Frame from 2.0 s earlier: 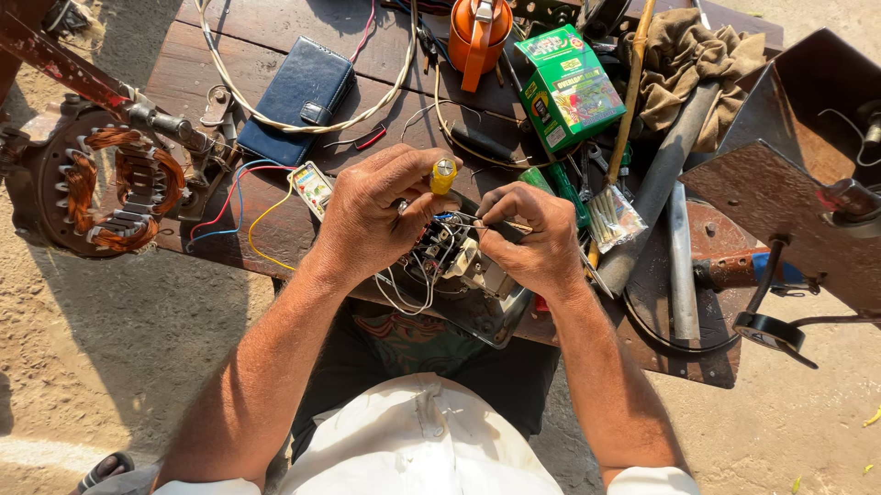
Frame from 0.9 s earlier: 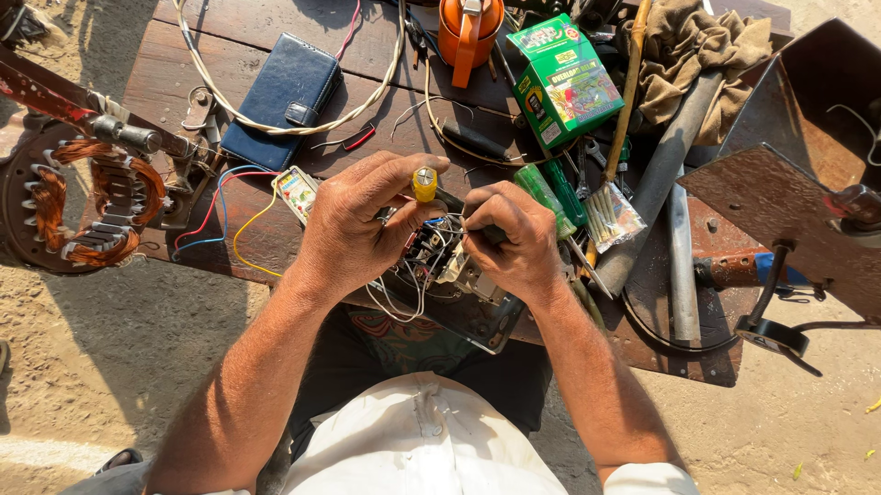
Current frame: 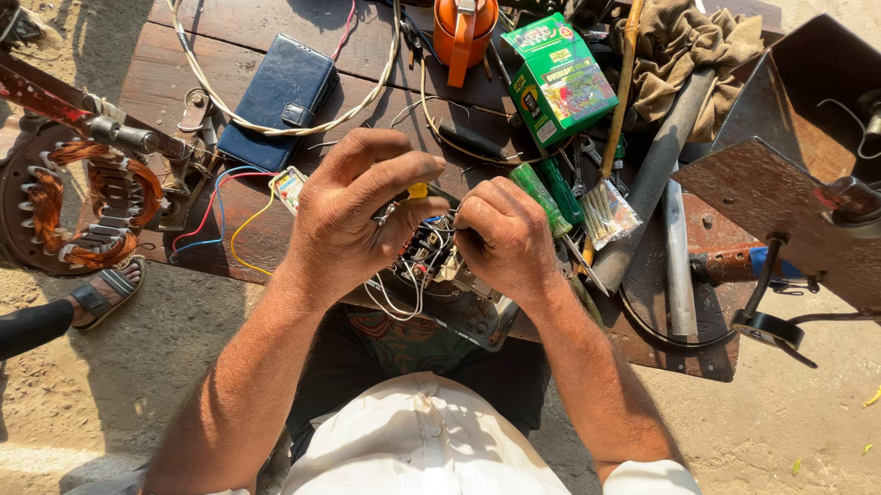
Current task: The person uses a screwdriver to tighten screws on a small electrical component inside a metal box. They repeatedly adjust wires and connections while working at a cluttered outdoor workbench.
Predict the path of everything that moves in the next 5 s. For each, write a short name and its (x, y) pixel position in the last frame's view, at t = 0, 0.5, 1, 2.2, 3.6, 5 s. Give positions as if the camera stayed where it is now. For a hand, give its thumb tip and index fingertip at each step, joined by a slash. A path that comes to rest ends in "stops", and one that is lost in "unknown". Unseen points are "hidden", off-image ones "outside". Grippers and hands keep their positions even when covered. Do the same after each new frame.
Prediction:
yellow screwdriver: (417, 190) (424, 190) (425, 186) hidden (396, 211) (413, 203)
left hand: (439, 204)/(436, 164) (430, 204)/(442, 157) (419, 203)/(437, 165) (444, 187)/(452, 155) (406, 214)/(418, 190) (383, 230)/(350, 145)
right hand: (460, 225)/(466, 225) (455, 226)/(465, 224) (455, 225)/(462, 224) (455, 224)/(463, 220) (431, 217)/(390, 185) (439, 208)/(459, 177)

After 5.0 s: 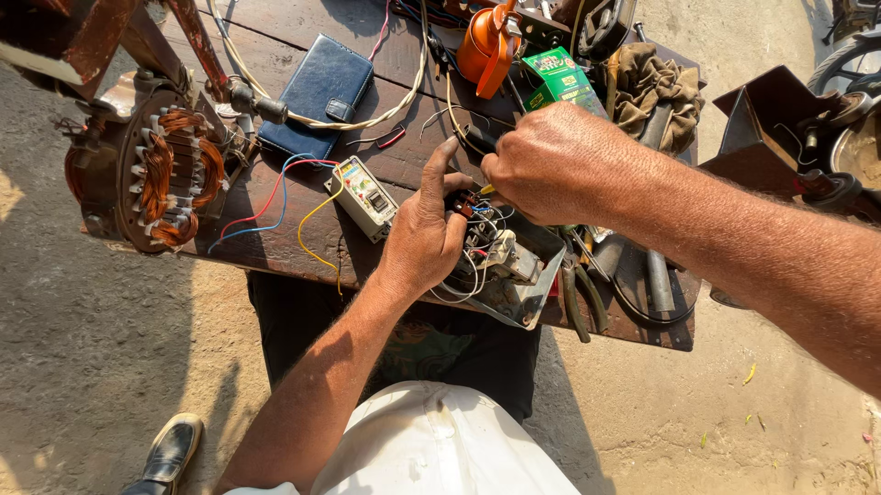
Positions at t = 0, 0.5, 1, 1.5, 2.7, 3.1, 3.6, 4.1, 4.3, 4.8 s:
yellow screwdriver: (486, 190) (473, 165) (499, 162) (493, 180) (509, 205) (539, 194) (519, 245) (530, 259) (499, 299) (491, 305)
open metal box with wired contactor: (498, 258) (500, 248) (493, 255) (494, 260) (497, 257) (495, 256) (485, 256) stops
left hand: (453, 214)/(448, 136) (456, 215)/(461, 129) (440, 211)/(436, 133) (438, 218)/(436, 137) (432, 214)/(418, 141) (433, 214)/(415, 140) (430, 209)/(410, 140) stops
right hand: (511, 194)/(527, 170) (516, 178)/(525, 165) (514, 177)/(538, 164) (485, 201)/(498, 205) (503, 221)/(494, 204) (511, 206)/(503, 188) (497, 248)/(495, 221) (505, 244)/(502, 224) (492, 281)/(475, 267) (481, 286)/(474, 271)

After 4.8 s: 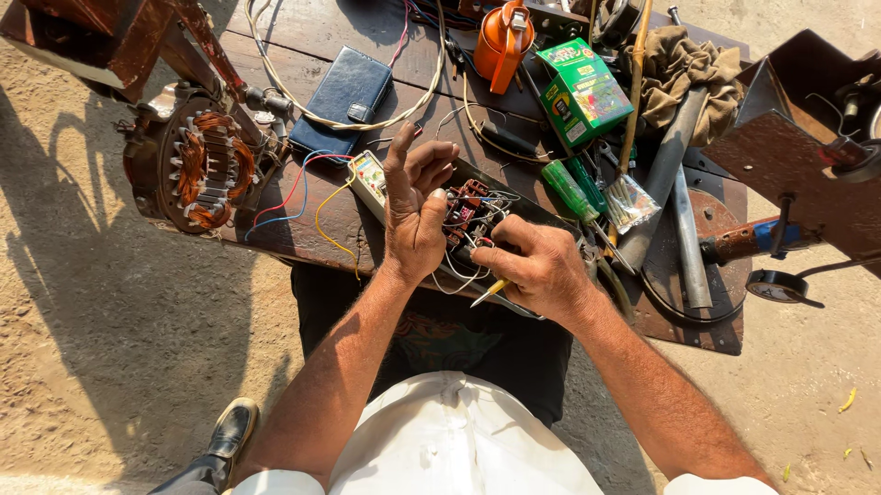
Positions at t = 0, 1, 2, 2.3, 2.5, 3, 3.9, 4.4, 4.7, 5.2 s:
yellow screwdriver: (496, 289) (568, 261) (603, 271) (612, 256) (549, 233) (509, 169) (481, 159) (474, 164) (477, 165) (567, 173)
open metal box with wired contactor: (487, 239) (489, 241) (514, 248) (510, 248) (508, 247) (506, 248) (507, 248) (508, 246) (509, 248) (510, 241)
white circuit breaker with coloured wires: (369, 182) (369, 182) (344, 169) stops
left hand: (434, 200)/(407, 128) (412, 282)/(381, 225) (375, 251)/(377, 206) (444, 270)/(449, 201) (448, 264)/(465, 191) (452, 218)/(454, 185) (451, 223)/(458, 192) (442, 226)/(448, 203) (434, 227)/(436, 212) (438, 244)/(436, 221)
right hand: (487, 271)/(477, 254) (527, 263)/(549, 225) (581, 263)/(601, 237) (579, 242)/(588, 228) (528, 233)/(518, 208) (488, 186)/(500, 179) (476, 199)/(491, 172) (473, 201)/(480, 166) (478, 201)/(482, 171) (534, 177)/(535, 165)

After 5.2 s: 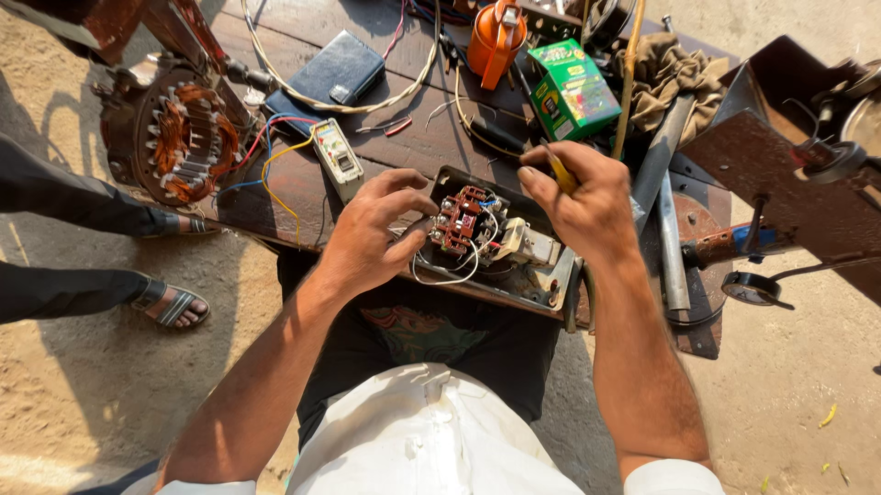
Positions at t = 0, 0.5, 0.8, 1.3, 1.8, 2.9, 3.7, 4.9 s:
yellow screwdriver: (560, 170) (489, 317) (457, 316) (454, 316) (460, 311) (511, 269) (515, 264) (483, 263)
left hand: (428, 235)/(428, 213) (426, 275)/(433, 261) (429, 271)/(439, 257) (429, 295)/(438, 256) (444, 294)/(430, 264) (470, 303)/(458, 272) (474, 281)/(455, 267) (467, 273)/(449, 261)
right hand: (527, 173)/(528, 161) (469, 292)/(474, 268) (455, 292)/(460, 266) (456, 300)/(462, 271) (457, 310)/(466, 269) (503, 260)/(512, 192) (514, 273)/(509, 186) (495, 260)/(465, 185)

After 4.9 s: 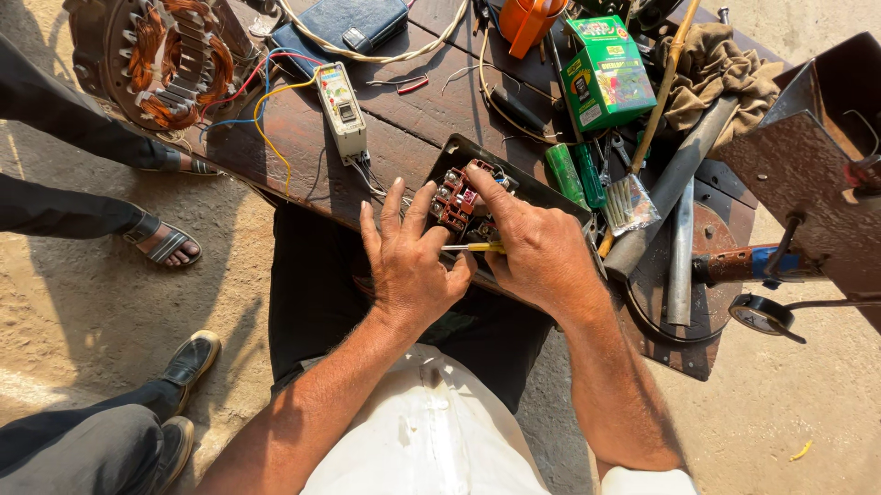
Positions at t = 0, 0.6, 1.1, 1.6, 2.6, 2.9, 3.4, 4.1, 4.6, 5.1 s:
yellow screwdriver: (479, 247) (533, 230) (547, 268) (548, 327) (507, 267) (472, 88) (400, 60) (446, 84) (486, 157) (473, 160)
white circuit breaker with coloured wires: (341, 111) (341, 111) (341, 111) (341, 111) (352, 107) (348, 128) (361, 101) (354, 120) stops
left hand: (461, 256)/(444, 240) (457, 254)/(441, 250) (460, 275)/(432, 249) (337, 236)/(332, 218) (322, 69)/(343, 54) (359, 58)/(380, 61) (376, 108)/(342, 32) (366, 160)/(334, 34) (359, 163)/(368, 90) (356, 156)/(349, 76)
right hand: (493, 247)/(474, 159) (507, 226)/(518, 180) (535, 276)/(539, 245) (517, 322)/(522, 300) (469, 256)/(465, 233) (446, 111)/(444, 88) (383, 104)/(387, 88) (417, 124)/(415, 106) (460, 179)/(451, 162) (458, 185)/(443, 167)

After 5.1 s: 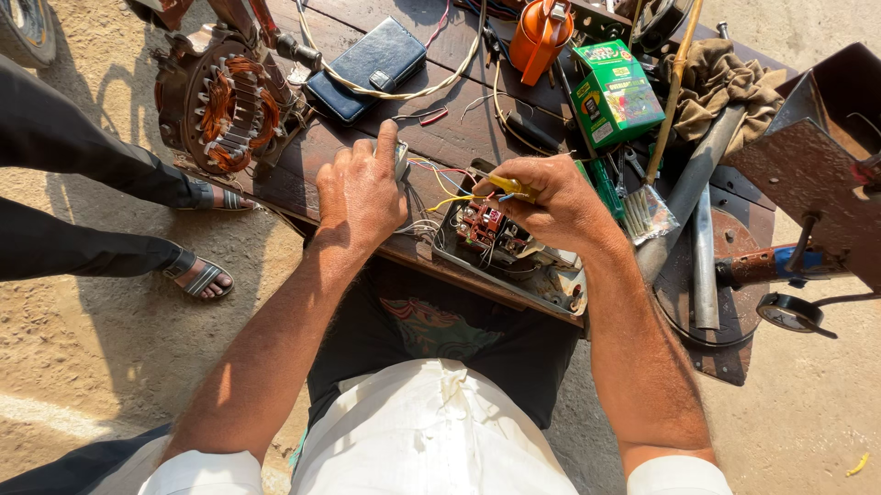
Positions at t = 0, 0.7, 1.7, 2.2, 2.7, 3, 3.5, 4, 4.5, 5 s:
yellow screwdriver: (507, 184) (503, 198) (501, 175) (526, 186) (494, 220) (497, 223) (484, 216) (524, 173) (508, 211) (494, 223)
white circuit breaker with coloured wires: (399, 162) (381, 169) stops
left hand: (394, 189)/(386, 119) (436, 226)/(445, 142) (441, 205)/(445, 193) (441, 223)/(439, 210) (439, 224)/(438, 213) (427, 208)/(431, 203) (455, 216)/(460, 200) (457, 209)/(456, 199) (448, 233)/(456, 217) (451, 230)/(456, 205)
right hand: (494, 208)/(480, 193) (477, 228)/(474, 200) (479, 201)/(479, 174) (543, 214)/(520, 163) (513, 219)/(488, 201) (506, 229)/(493, 210) (483, 218)/(483, 202) (525, 189)/(525, 159) (517, 217)/(520, 202) (496, 220)/(510, 218)

